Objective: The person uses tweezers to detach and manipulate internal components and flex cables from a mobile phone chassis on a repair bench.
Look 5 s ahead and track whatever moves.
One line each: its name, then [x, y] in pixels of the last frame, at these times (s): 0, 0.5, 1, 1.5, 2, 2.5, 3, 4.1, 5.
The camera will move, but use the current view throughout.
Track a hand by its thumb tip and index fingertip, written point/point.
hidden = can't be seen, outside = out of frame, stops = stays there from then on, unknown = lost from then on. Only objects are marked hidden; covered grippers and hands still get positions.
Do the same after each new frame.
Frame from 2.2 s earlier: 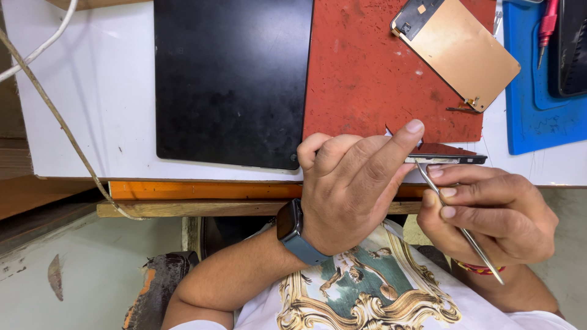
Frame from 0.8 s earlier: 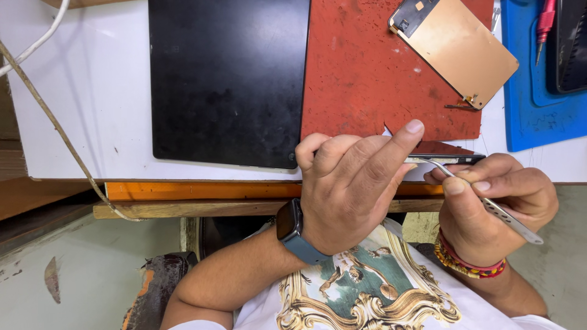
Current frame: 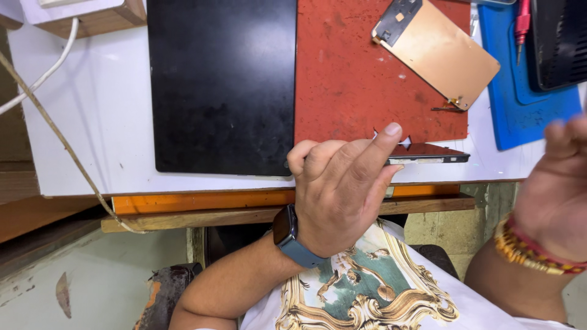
metal tweezers: [484, 158] [491, 134] [481, 124] [479, 123] [550, 151] [497, 164] hidden hidden [497, 204]
small black and gold flex cable: [452, 105] [452, 105] [452, 108] [449, 108] [463, 140] [425, 176] [425, 172] [421, 168] [423, 166]
left hand: [394, 171]/[393, 132] [398, 170]/[396, 137] [398, 171]/[401, 136] [398, 170]/[399, 136] [400, 168]/[398, 135] [389, 171]/[419, 159] [383, 169]/[413, 158] [382, 167]/[409, 155] [391, 167]/[412, 151]
right hand: [551, 151]/[546, 146] [464, 121]/[477, 105] [456, 121]/[466, 109] [457, 121]/[463, 108] [478, 141]/[493, 129] [440, 180]/[449, 162] [525, 21]/[519, 42] [519, 20]/[515, 43] [440, 175]/[444, 154]

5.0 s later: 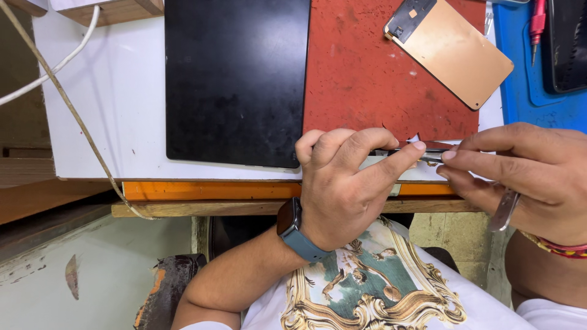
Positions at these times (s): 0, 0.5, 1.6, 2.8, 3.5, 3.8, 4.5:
metal tweezers: [507, 204] [508, 202] [501, 199] [516, 178] [483, 187] [481, 186] [488, 190]
dark phone chassis: [402, 151] [404, 154] [398, 152] [415, 149] [397, 149] [399, 150] [417, 153]
small black and gold flex cable: [431, 162] [431, 163] [431, 163] [445, 156] [437, 160] stops
left hand: [398, 163]/[420, 147] [408, 165]/[410, 129] [391, 167]/[415, 158] [401, 158]/[420, 134] [395, 162]/[427, 148] [397, 162]/[427, 150] [407, 160]/[420, 144]
right hand: [449, 174]/[453, 152] [454, 169]/[451, 152] [451, 169]/[448, 151] [465, 153]/[473, 139] [459, 154]/[460, 148] [456, 156]/[460, 149] [455, 163]/[464, 152]

